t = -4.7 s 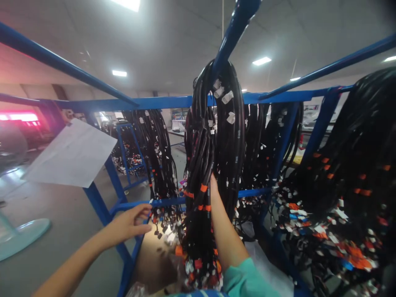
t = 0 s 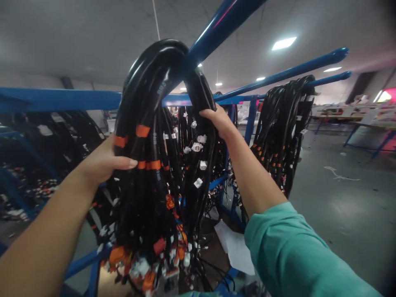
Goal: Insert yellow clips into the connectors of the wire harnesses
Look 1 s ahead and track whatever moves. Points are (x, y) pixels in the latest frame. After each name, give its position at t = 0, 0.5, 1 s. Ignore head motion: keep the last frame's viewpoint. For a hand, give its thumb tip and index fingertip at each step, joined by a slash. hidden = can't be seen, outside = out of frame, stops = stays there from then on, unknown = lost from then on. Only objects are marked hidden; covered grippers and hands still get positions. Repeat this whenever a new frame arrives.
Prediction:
bundle of black wire harnesses: (158, 153) (168, 159) (181, 161)
left hand: (139, 153)/(146, 137) (158, 160)/(128, 142) (168, 184)/(154, 160)
right hand: (201, 112)/(200, 106) (207, 102)/(202, 106) (229, 114)/(231, 116)

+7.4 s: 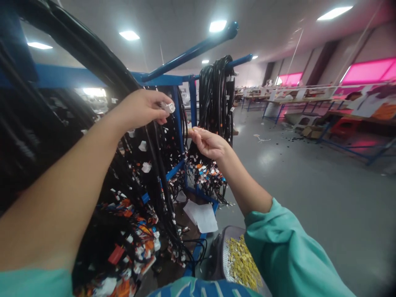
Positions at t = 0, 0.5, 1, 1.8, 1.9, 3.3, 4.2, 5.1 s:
white plastic connector: (170, 107) (171, 108) (169, 105) (168, 105) (168, 105) (165, 108) (166, 120) (158, 122)
small yellow clip: (189, 132) (183, 123) (176, 106) (183, 115) (182, 111) (169, 107) (170, 119) hidden
left hand: (170, 115)/(174, 107) (170, 116)/(174, 108) (170, 111)/(176, 108) (170, 113)/(175, 111) (170, 112)/(175, 111) (167, 115)/(175, 111) (166, 124)/(172, 121) (152, 170)/(150, 168)
right hand: (191, 130)/(194, 127) (186, 123)/(188, 117) (172, 102)/(176, 103) (183, 112)/(189, 117) (182, 108)/(188, 114) (167, 106)/(173, 102) (164, 118)/(171, 115) (187, 183)/(189, 184)

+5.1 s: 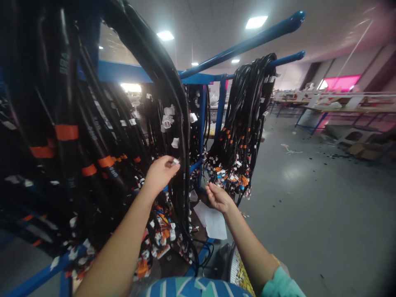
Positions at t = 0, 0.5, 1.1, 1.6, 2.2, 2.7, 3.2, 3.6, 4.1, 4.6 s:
white plastic connector: (176, 163) (189, 159) (192, 162) stops
small yellow clip: hidden (208, 175) (204, 166) (200, 168) (203, 171) (201, 169) (202, 162) (198, 159) stops
left hand: (178, 165)/(177, 163) (189, 161)/(191, 155) (195, 165)/(201, 157) (189, 166)/(195, 160) (190, 165)/(193, 160) (191, 165)/(194, 160) (191, 165)/(193, 161) (192, 166)/(195, 160) stops
right hand: (207, 184)/(210, 185) (209, 175)/(210, 173) (203, 168)/(204, 164) (200, 169)/(201, 167) (203, 167)/(205, 171) (203, 165)/(201, 166) (203, 159)/(203, 162) (199, 154)/(201, 160) (200, 156)/(200, 160) (196, 160)/(196, 162)

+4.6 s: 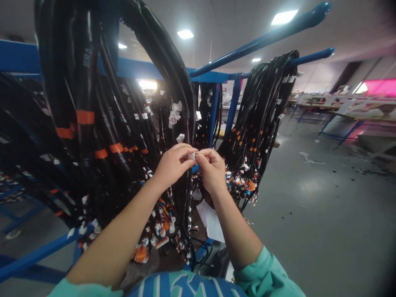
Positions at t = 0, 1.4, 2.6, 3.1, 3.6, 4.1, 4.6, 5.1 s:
white plastic connector: (194, 156) (196, 165) (182, 162) (173, 161) stops
white plastic connector: (180, 139) (180, 139) (180, 139) (179, 135) (177, 136) (178, 138) (177, 127) (189, 135)
small yellow clip: hidden hidden hidden hidden hidden (203, 205) (213, 173) (204, 161)
left hand: (195, 160)/(198, 153) (196, 164)/(201, 160) (187, 166)/(187, 148) (183, 140)/(183, 133) (179, 141)/(179, 133) (181, 141)/(184, 131) (183, 131)/(183, 126) (187, 130)/(192, 128)
right hand: (197, 155)/(198, 157) (195, 161)/(197, 165) (209, 174)/(209, 178) (198, 218)/(200, 210) unknown

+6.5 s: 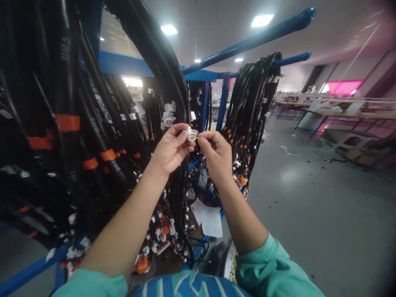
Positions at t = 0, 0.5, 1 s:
right hand: (199, 138)/(198, 138) (194, 139)/(193, 138) (190, 137)/(193, 135)

